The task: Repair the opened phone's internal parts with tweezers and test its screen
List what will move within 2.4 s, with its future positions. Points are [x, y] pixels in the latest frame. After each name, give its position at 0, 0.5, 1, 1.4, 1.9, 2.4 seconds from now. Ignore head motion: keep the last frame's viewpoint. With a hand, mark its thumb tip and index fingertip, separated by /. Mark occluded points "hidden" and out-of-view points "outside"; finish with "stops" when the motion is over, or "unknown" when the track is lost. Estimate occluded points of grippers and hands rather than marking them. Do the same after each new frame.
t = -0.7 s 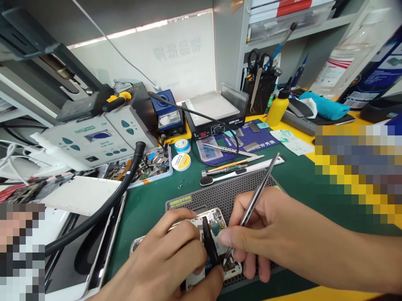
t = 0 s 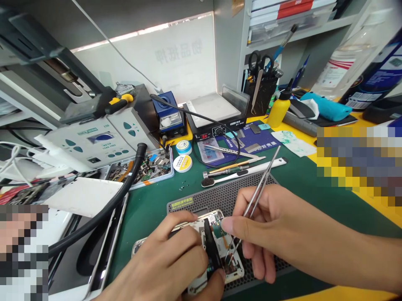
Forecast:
metal tweezers: [254, 203] [254, 202] [251, 193] [246, 187] [244, 184] [244, 195]
opened smartphone: [206, 251] [205, 249] [190, 258] stops
small white phone speaker cover: [200, 248] [199, 241] [189, 253] [188, 248] [184, 233] [185, 249]
left hand: [213, 252]/[208, 283] [212, 269]/[224, 247] [190, 282]/[205, 238] [194, 290]/[199, 216] [187, 216]/[188, 194] [185, 223]/[190, 212]
right hand: [215, 231]/[240, 237] [215, 225]/[241, 237] [218, 216]/[243, 229] [216, 205]/[246, 222] [218, 199]/[241, 203] [216, 219]/[238, 217]

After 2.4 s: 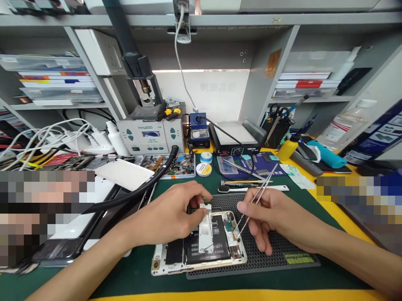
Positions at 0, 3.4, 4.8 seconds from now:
metal tweezers: [258, 199] [266, 209] [269, 208]
opened smartphone: [199, 244] [207, 238] [218, 232]
small white phone speaker cover: [205, 229] [203, 221] hidden
left hand: [209, 210]/[212, 204] [224, 247]/[220, 262] [232, 248]/[228, 266]
right hand: [235, 211]/[250, 216] [236, 221]/[252, 241] [233, 227]/[252, 244]

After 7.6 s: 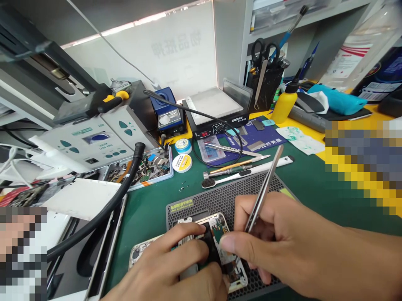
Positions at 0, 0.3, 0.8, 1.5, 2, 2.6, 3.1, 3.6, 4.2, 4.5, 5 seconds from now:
metal tweezers: [259, 203] [256, 195] [267, 178] [231, 202] [229, 207] [249, 215] [283, 228] [283, 228] hidden hidden hidden
opened smartphone: [202, 252] [203, 252] [188, 270] [191, 280] [191, 289] [176, 294] [191, 283] [166, 222] [134, 218] [148, 221] [148, 218]
small white phone speaker cover: hidden hidden [193, 246] [202, 246] [201, 246] [170, 221] [148, 204] stops
right hand: [220, 233]/[250, 251] [217, 235]/[247, 239] [228, 181]/[279, 217] [235, 209]/[254, 201] [230, 204]/[242, 198] [226, 194]/[231, 188] [187, 247]/[193, 228] [172, 214]/[180, 212] outside/[159, 223] [156, 283]/[158, 227] outside/[158, 235]

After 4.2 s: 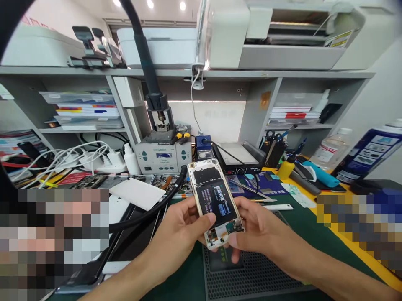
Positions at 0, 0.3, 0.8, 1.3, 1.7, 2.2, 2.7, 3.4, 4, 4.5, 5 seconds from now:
opened smartphone: [215, 203] [214, 210] [215, 209] [215, 208] [216, 209] [219, 210] [216, 208] [218, 206] [221, 208] stops
left hand: [225, 214]/[224, 207] [222, 220]/[227, 211] [221, 219]/[226, 214] [232, 233]/[227, 215] [229, 245]/[229, 215] [225, 245]/[229, 216] [226, 234]/[231, 207] [226, 233]/[230, 206] [228, 238]/[234, 205] [230, 237]/[234, 204] [224, 249]/[233, 204]
right hand: [223, 240]/[221, 212] [215, 249]/[212, 219] [218, 253]/[215, 222] [218, 241]/[212, 223] [216, 257]/[213, 216] [221, 252]/[215, 209] [225, 251]/[212, 213] [223, 247]/[213, 212] [222, 238]/[214, 214] [221, 239]/[211, 217] [222, 252]/[214, 220]

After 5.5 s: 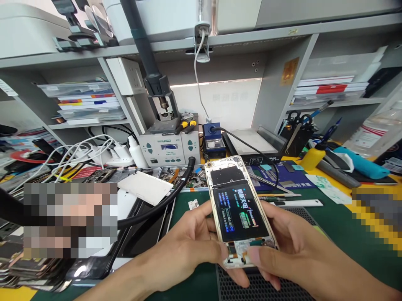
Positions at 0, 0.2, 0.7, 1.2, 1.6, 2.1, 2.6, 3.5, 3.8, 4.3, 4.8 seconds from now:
opened smartphone: [237, 211] [238, 212] [237, 211] [230, 214] [217, 217] [215, 215] [215, 217] [221, 207] [225, 199] [222, 200] [224, 202]
left hand: [242, 262]/[252, 213] [244, 265]/[253, 216] [245, 257]/[251, 218] [230, 217]/[240, 220] [231, 224]/[232, 230] [228, 221]/[229, 226] [226, 221]/[228, 229] [225, 211]/[233, 205] [225, 211]/[234, 209] [244, 233]/[235, 214] [249, 240]/[239, 221]
right hand: [239, 246]/[226, 214] [240, 247]/[226, 213] [240, 244]/[227, 209] [242, 244]/[223, 223] [240, 245]/[235, 242] [257, 264]/[230, 249] [245, 255]/[232, 249] [250, 213]/[246, 189] [237, 241]/[232, 236] [233, 249]/[230, 231] [229, 245]/[234, 237]

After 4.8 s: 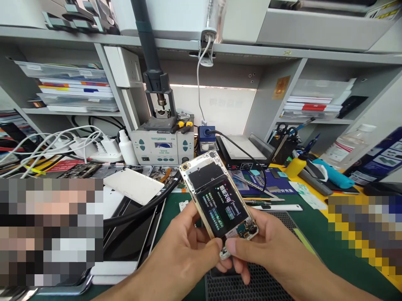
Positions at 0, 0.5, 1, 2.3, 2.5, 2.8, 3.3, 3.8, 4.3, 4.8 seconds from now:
opened smartphone: [218, 203] [219, 205] [220, 205] [221, 206] [222, 208] [223, 209] [222, 214] [219, 215] [210, 206] [209, 204]
left hand: [242, 240]/[231, 222] [248, 241]/[232, 220] [245, 244]/[231, 221] [241, 247]/[230, 227] [241, 255]/[229, 226] [239, 258]/[229, 226] [233, 234]/[232, 221] [225, 215]/[226, 230] [231, 219]/[227, 229] [230, 218]/[225, 226]
right hand: [221, 245]/[225, 237] [221, 251]/[224, 232] [222, 245]/[225, 238] [221, 245]/[226, 242] [219, 245]/[225, 241] [218, 248]/[227, 243] [221, 253]/[224, 242] [229, 246]/[228, 237] [224, 239]/[226, 230] [219, 236]/[228, 226]

